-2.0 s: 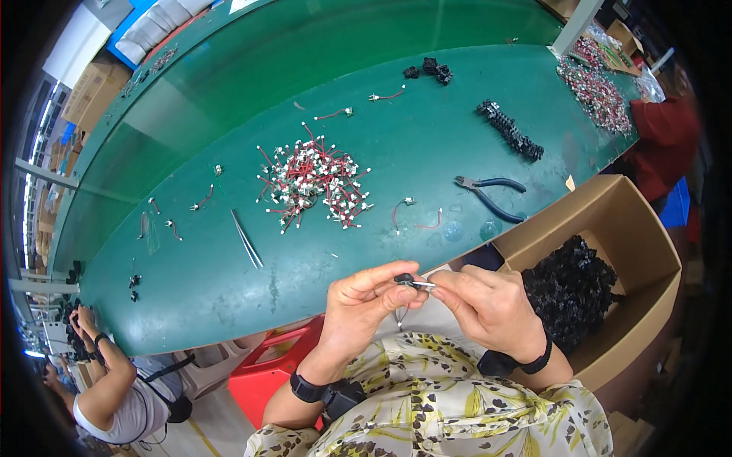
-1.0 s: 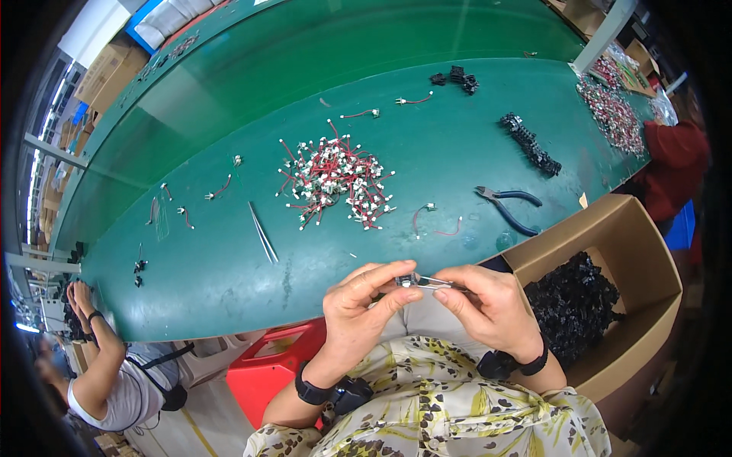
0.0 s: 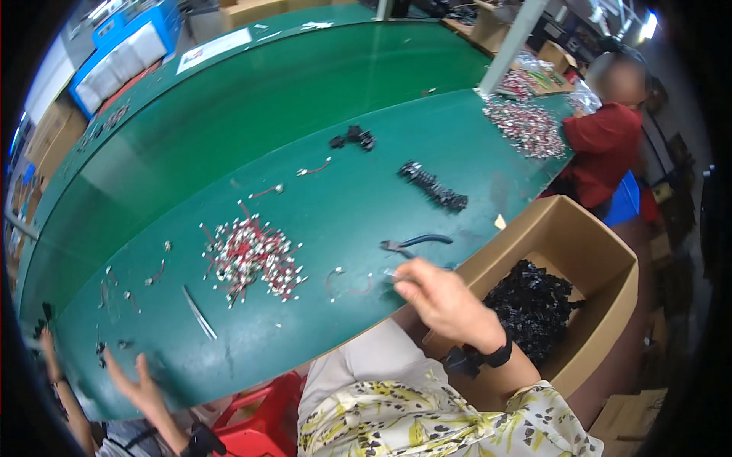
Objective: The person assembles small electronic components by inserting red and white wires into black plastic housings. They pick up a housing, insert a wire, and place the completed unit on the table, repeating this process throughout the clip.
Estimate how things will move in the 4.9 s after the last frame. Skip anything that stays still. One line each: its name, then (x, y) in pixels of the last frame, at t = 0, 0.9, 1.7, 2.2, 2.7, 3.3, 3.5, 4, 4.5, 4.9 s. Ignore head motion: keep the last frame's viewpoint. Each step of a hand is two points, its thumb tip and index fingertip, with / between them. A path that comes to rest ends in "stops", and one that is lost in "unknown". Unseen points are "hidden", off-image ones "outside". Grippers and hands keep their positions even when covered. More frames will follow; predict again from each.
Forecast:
metal tweezers: (395, 275) (424, 212) (406, 312) (383, 331) (387, 309) (391, 282) (398, 302) (407, 298) (403, 314) (415, 343)
black plastic housing: hidden (396, 218) (367, 327) (340, 348) (345, 353) (332, 330) (346, 338) (356, 347) (350, 342) (349, 339)
red wire with white connectors: (329, 278) (329, 278) (329, 278) (329, 278) (329, 278) (358, 305) (364, 318) (364, 324) (363, 319) (376, 331)
left hand: (129, 358)/(107, 348) (405, 232)/(405, 200) (329, 323)/(341, 304) (329, 350)/(339, 324) (331, 357)/(345, 338) (324, 337)/(331, 317) (352, 349)/(347, 322) (368, 357)/(360, 332) (360, 356)/(356, 331) (342, 348)/(349, 321)
right hand: (400, 288)/(403, 275) (407, 225)/(400, 191) (376, 338)/(362, 310) (358, 356)/(343, 331) (359, 321)/(351, 303) (361, 299)/(353, 292) (368, 316)/(359, 308) (377, 311)/(368, 321) (375, 327)/(368, 318) (378, 334)/(377, 325)

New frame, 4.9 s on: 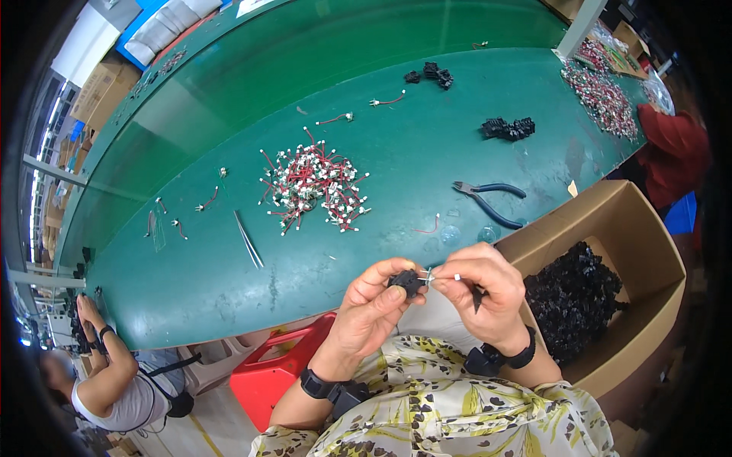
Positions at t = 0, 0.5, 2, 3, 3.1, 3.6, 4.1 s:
metal tweezers: (476, 297) (459, 315) (466, 310) (474, 311) (473, 311) (472, 315) (469, 321)
black plastic housing: (405, 282) (407, 281) (412, 280) (416, 281) (415, 280) (419, 281) (421, 288)
red wire with white connectors: (437, 276) (426, 287) (431, 282) (435, 285) (435, 286) (437, 285) (450, 311)
left hand: (397, 291)/(409, 262) (404, 294)/(409, 265) (408, 296)/(412, 260) (413, 296)/(420, 267) (409, 292)/(418, 264) (413, 294)/(421, 262) (423, 305)/(428, 276)
right hand: (438, 281)/(440, 269) (430, 291)/(432, 278) (431, 293)/(432, 277) (439, 292)/(437, 280) (439, 291)/(438, 279) (443, 295)/(439, 282) (444, 303)/(439, 290)

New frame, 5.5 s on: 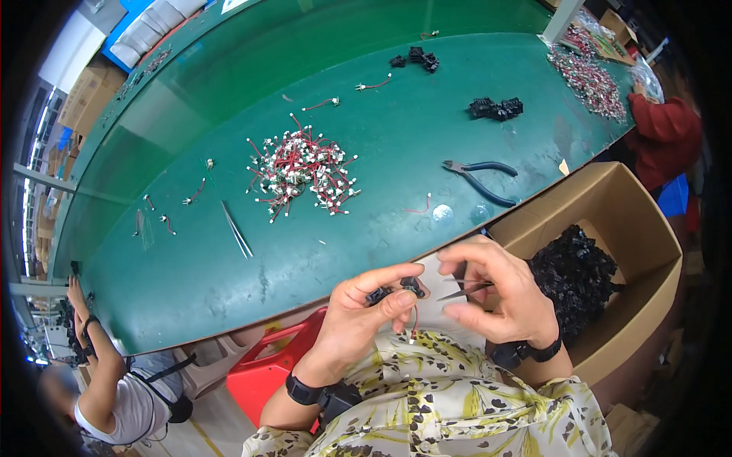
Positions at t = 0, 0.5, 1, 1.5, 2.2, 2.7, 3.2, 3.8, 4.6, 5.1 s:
metal tweezers: (464, 290) (428, 285) (421, 270) (422, 281) (404, 268) (422, 268) (431, 268) (431, 265) (396, 248) (373, 81)
black plastic housing: (411, 286) (406, 285) (398, 272) (408, 287) (158, 271) (108, 262) stops
black plastic housing: (377, 296) (381, 293) (375, 283) (374, 298) (164, 310) (363, 263) (385, 263) (382, 263) (356, 248) (350, 243)
red wire with white connectors: (415, 316) (427, 307) (425, 286) (424, 300) hidden hidden hidden hidden hidden hidden
left hand: (410, 293)/(418, 271) (417, 294)/(420, 268) (411, 275)/(408, 251) (414, 290)/(413, 268) (169, 290)/(144, 280) (347, 262)/(371, 236) (380, 282)/(371, 224) (379, 288)/(374, 236) (350, 257)/(353, 234) (346, 251)/(350, 233)
right hand: (445, 295)/(442, 267) (447, 292)/(441, 275) (428, 281)/(422, 258) (434, 290)/(427, 272) (390, 279)/(388, 256) (393, 280)/(391, 246) (397, 284)/(392, 247) (393, 276)/(395, 243) (362, 262)/(362, 240) (373, 90)/(377, 83)

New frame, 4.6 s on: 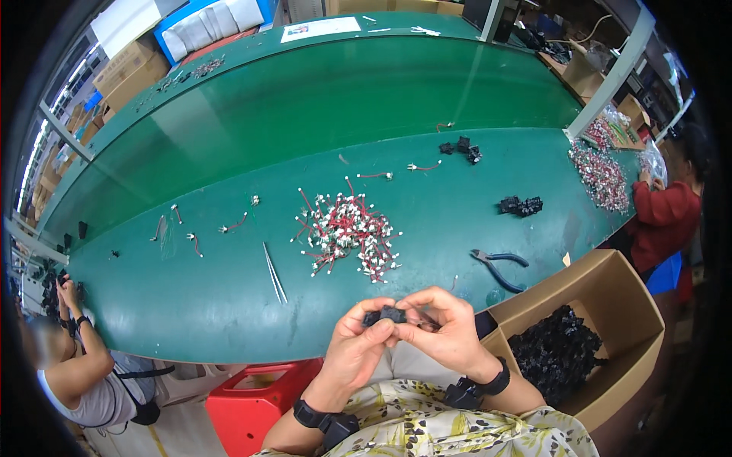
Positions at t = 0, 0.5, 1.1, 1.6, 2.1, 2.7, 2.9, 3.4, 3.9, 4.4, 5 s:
metal tweezers: (428, 319) (422, 163) (436, 330) (463, 361) (457, 371) (452, 376) (450, 375) (450, 373) (454, 372) (453, 366) (442, 350)
black plastic housing: (392, 314) (386, 308) (388, 314) (410, 345) (416, 352) (418, 357) (419, 357) (421, 351) (421, 356) (419, 352) (422, 332)
black plastic housing: (372, 319) (364, 317) (360, 330) (382, 353) (385, 355) (385, 358) (385, 357) (388, 353) (392, 354) (393, 351) (391, 347)
red wire with white connectors: (424, 168) (418, 167) (414, 324) (437, 354) (435, 358) (434, 364) (434, 365) (435, 356) (434, 360) (431, 357) (434, 344)
left hand: (385, 321)/(390, 301) (383, 316)/(387, 300) (398, 326)/(386, 303) (415, 359)/(412, 330) (424, 369)/(418, 340) (422, 372)/(422, 347) (423, 374)/(424, 346) (427, 368)/(424, 341) (426, 374)/(428, 347) (422, 365)/(427, 343) (425, 343)/(428, 319)
right hand: (397, 327)/(400, 308) (421, 171)/(425, 165) (422, 329)/(416, 315) (439, 358)/(437, 347) (442, 364)/(440, 353) (448, 368)/(440, 358) (450, 367)/(439, 356) (455, 363)/(445, 354) (447, 362)/(442, 353) (448, 358)/(439, 348) (446, 343)/(442, 333)

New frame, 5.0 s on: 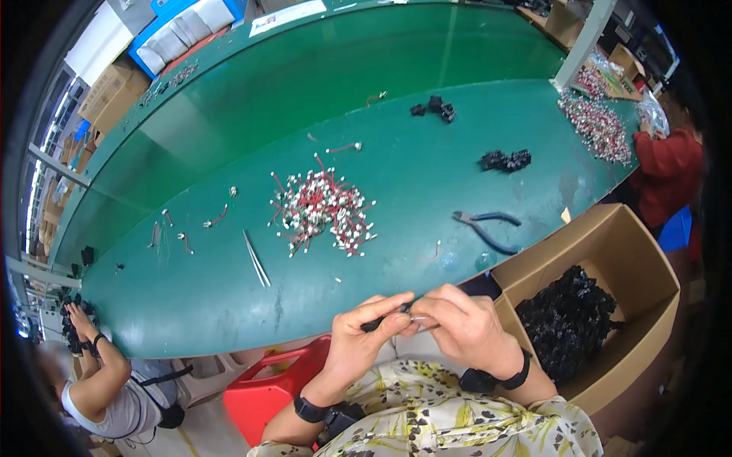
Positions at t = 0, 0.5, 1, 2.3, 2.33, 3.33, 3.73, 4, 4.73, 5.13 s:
metal tweezers: (426, 324) (483, 298) (443, 307) (429, 308) (428, 310) (413, 303) (378, 315) (419, 326) hidden (616, 322)
black plastic housing: (404, 306) (398, 299) (405, 312) (397, 308) (397, 309) (390, 303) (369, 314) (236, 290) (143, 281) (143, 281)
black plastic housing: (372, 324) (365, 320) (376, 324) (367, 322) (367, 323) (362, 320) (345, 332) (320, 285) (261, 151) hidden
red wire with white connectors: (416, 319) (411, 313) (422, 341) (412, 319) (412, 319) (406, 314) (385, 327) (252, 309) hidden hidden
left hand: (407, 318)/(409, 292) (393, 309)/(400, 289) (410, 322)/(411, 294) (400, 318)/(398, 300) (400, 319)/(398, 301) (399, 314)/(389, 289) (379, 324)/(372, 304) (234, 298)/(225, 280) (291, 150)/(289, 148) (337, 114)/(330, 110)
right hand: (431, 316)/(423, 307) (443, 307)/(450, 280) (423, 319)/(423, 301) (436, 317)/(432, 298) (435, 319)/(431, 300) (418, 313)/(413, 297) (396, 319)/(391, 308) (524, 360)/(496, 378) unknown

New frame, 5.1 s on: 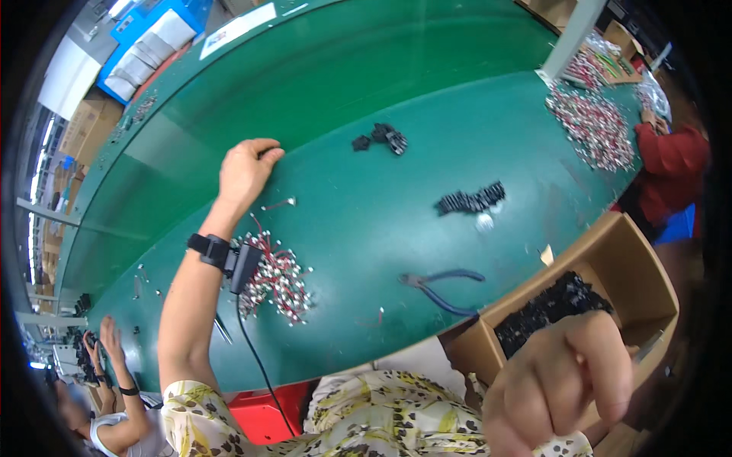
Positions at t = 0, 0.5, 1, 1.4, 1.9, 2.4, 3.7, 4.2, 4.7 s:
metal tweezers: outside (456, 422) (435, 370) (406, 402) (400, 401) (391, 412) (386, 400) stops
black plastic housing: hidden hidden hidden hidden (318, 386) (331, 382) (340, 384) (343, 383) (345, 380)
red wire with white connectors: (275, 182) (281, 211) (388, 372) (366, 386) (365, 388) (356, 394) (359, 385) (361, 385) (355, 386)
left hand: (279, 153)/(274, 147) (281, 212)/(286, 210) (355, 366)/(371, 357) (347, 384)/(360, 376) (319, 398)/(338, 366) (320, 391)/(336, 365) (333, 391)/(337, 365) (334, 391)/(338, 365) (340, 387)/(350, 356)
right hand: (616, 374)/(591, 406) (483, 298)/(485, 292) (403, 394)/(401, 359) (371, 391)/(370, 385) (366, 394)/(367, 389) (361, 401)/(359, 394) (368, 394)/(364, 388) (370, 395)/(366, 388) (358, 395)/(361, 385)

